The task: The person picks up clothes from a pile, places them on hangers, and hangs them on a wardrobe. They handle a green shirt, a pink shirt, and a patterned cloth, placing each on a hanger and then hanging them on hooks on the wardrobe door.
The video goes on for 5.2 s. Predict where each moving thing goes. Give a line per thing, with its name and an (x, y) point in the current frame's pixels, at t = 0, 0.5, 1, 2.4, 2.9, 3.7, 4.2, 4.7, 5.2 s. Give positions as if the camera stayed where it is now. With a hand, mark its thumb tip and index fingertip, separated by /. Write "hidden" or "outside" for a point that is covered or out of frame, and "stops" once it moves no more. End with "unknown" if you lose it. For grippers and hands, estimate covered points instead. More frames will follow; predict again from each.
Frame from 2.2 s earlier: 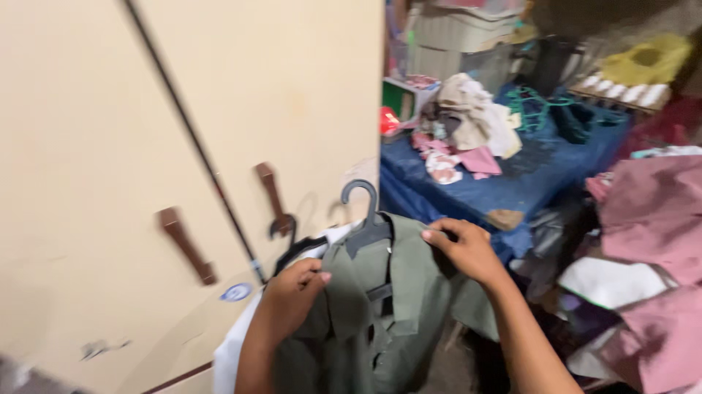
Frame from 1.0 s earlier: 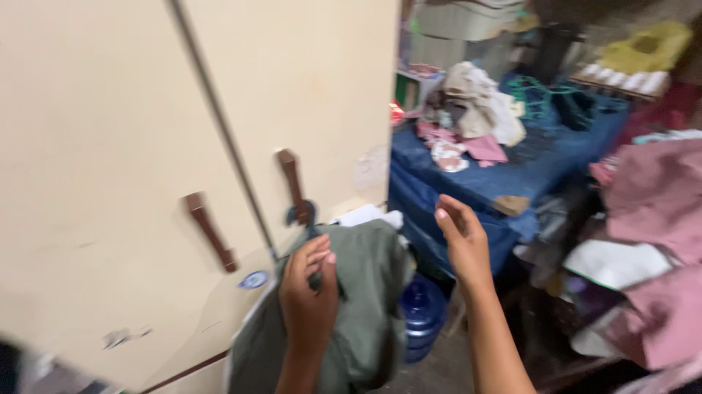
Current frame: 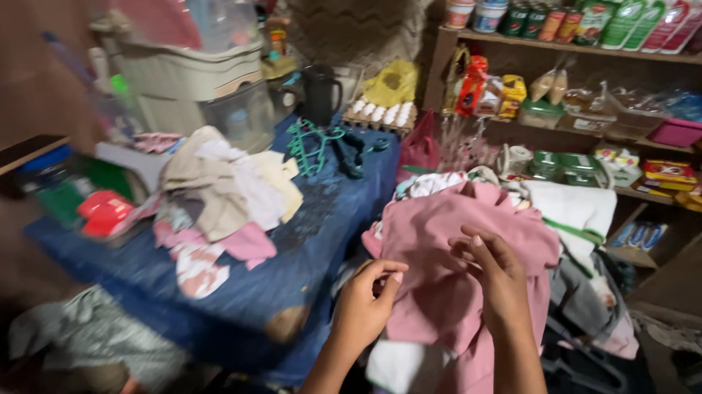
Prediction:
pink collared shirt: (461, 268) (461, 268) (461, 268) (461, 268) (456, 271) (423, 364) outside outside outside
blue plastic hanger: (349, 151) (349, 151) (349, 151) (674, 220) (644, 277) outside outside outside outside
left hand: (398, 274)/(401, 267) (388, 170)/(388, 168) (371, 180)/(370, 167) (516, 265)/(526, 242) (427, 230)/(426, 216) (315, 266)/(317, 254) outside outside (573, 312)/(583, 320)
right hand: (477, 242)/(465, 232) (473, 188)/(464, 183) (443, 180)/(438, 176) (586, 236)/(594, 221) (590, 314)/(587, 301) outside/(643, 389) outside/(657, 364) outside outside

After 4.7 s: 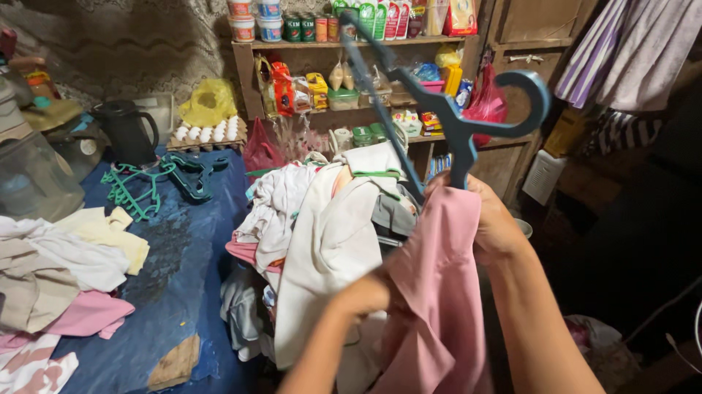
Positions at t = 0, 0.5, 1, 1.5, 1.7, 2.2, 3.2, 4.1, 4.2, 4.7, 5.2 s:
pink collared shirt: (439, 301) (452, 280) (373, 304) (364, 297) (366, 265) (351, 271) (318, 265) (336, 206) (336, 199) (340, 223) (342, 233)
blue plastic hanger: (439, 126) (547, 138) (451, 267) (408, 252) (435, 204) (426, 230) (310, 175) (351, 123) (355, 113) (349, 141) (347, 145)
left hand: (417, 284)/(430, 257) (367, 210)/(376, 214) (346, 181)/(354, 183) (350, 157)/(363, 149) (333, 166)/(332, 144) (352, 181)/(360, 165) (243, 170)/(251, 147) (260, 127)/(266, 128) (263, 121)/(266, 118) (313, 194)/(302, 178) (340, 231)/(318, 218)
right hand: (446, 191)/(438, 192) (542, 189)/(533, 184) (501, 306)/(479, 283) (411, 266)/(404, 253) (444, 220)/(434, 220) (476, 210)/(438, 207) (452, 165)/(443, 163) (377, 120)/(382, 119) (381, 107)/(388, 108) (400, 144)/(397, 135) (380, 217)/(380, 211)

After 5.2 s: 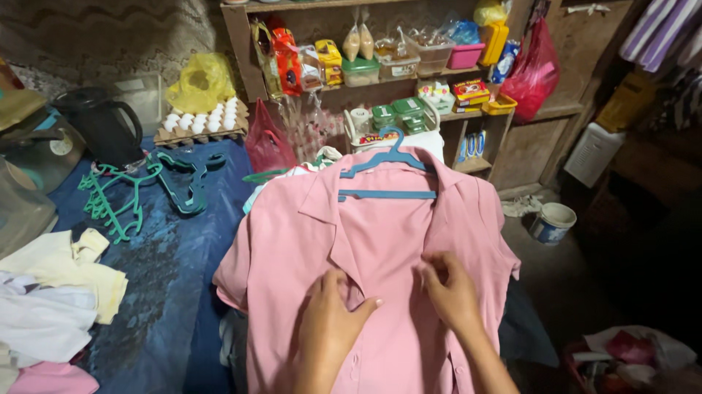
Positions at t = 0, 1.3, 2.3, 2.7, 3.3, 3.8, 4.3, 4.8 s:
pink collared shirt: (373, 279) (376, 282) (370, 268) (365, 265) (372, 285) outside hidden hidden
blue plastic hanger: (389, 170) (389, 170) (389, 170) (379, 176) (395, 181) outside hidden hidden
left hand: (376, 300)/(342, 279) (388, 273)/(391, 268) (392, 265)/(393, 263) (313, 190)/(313, 173) (308, 227)/(296, 200) outside unknown
right hand: (427, 266)/(426, 255) (405, 271)/(416, 264) (408, 258)/(411, 251) (398, 174)/(403, 157) (406, 181)/(414, 155) (376, 338)/(351, 283) unknown

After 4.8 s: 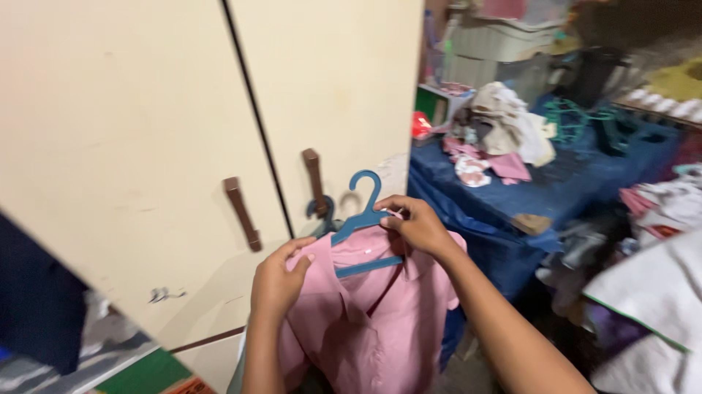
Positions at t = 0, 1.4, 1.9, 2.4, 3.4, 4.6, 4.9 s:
pink collared shirt: (362, 317) (320, 326) (320, 330) (326, 331) hidden hidden hidden
blue plastic hanger: (364, 230) (323, 248) (323, 248) (323, 248) hidden hidden hidden
cartoon princess towel with white back: (653, 301) (653, 301) (653, 301) (653, 301) (653, 301) outside outside
left hand: (312, 257)/(309, 240) (260, 287)/(258, 286) (246, 303)/(248, 299) (264, 302)/(246, 280) outside outside outside
right hand: (383, 223)/(377, 211) (357, 222)/(353, 221) (383, 226)/(382, 227) (394, 228)/(393, 227) outside outside outside

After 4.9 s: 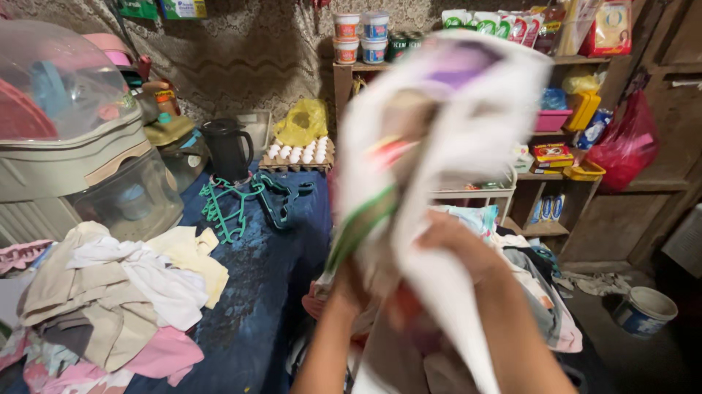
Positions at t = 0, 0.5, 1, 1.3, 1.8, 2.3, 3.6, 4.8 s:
cartoon princess towel with white back: (428, 186) (309, 332) (258, 393) outside hidden hidden hidden hidden
left hand: (366, 235)/(375, 225) (279, 291)/(307, 270) (209, 338)/(250, 310) (146, 393)/(202, 355) outside outside outside outside
right hand: (424, 240)/(402, 212) (332, 277)/(319, 230) (385, 248)/(365, 250) (587, 308)/(565, 287) outside outside outside outside

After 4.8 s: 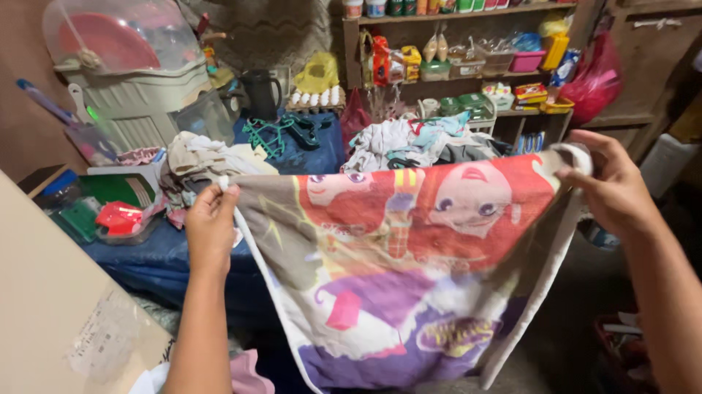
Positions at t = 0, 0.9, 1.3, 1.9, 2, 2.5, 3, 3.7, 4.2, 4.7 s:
cartoon princess towel with white back: (400, 263) (408, 259) (394, 263) (375, 275) (371, 276) (384, 288) (377, 276) (309, 240) (256, 136) (249, 190)
left hand: (232, 189)/(234, 186) (396, 203)/(393, 179) (354, 213)/(344, 187) (308, 223)/(293, 222) (299, 230)/(294, 204) (328, 259)/(347, 242) (279, 252)/(320, 242) (229, 187)/(218, 176) (186, 166)/(179, 156) (260, 163)/(255, 155)
right hand: (562, 172)/(572, 139) (414, 165)/(418, 137) (403, 199)/(391, 161) (445, 168)/(437, 154) (442, 168)/(435, 150) (417, 168)/(389, 181) (417, 205)/(406, 207) (366, 182)/(368, 174) (329, 169)/(328, 166) (291, 162)/(280, 151)

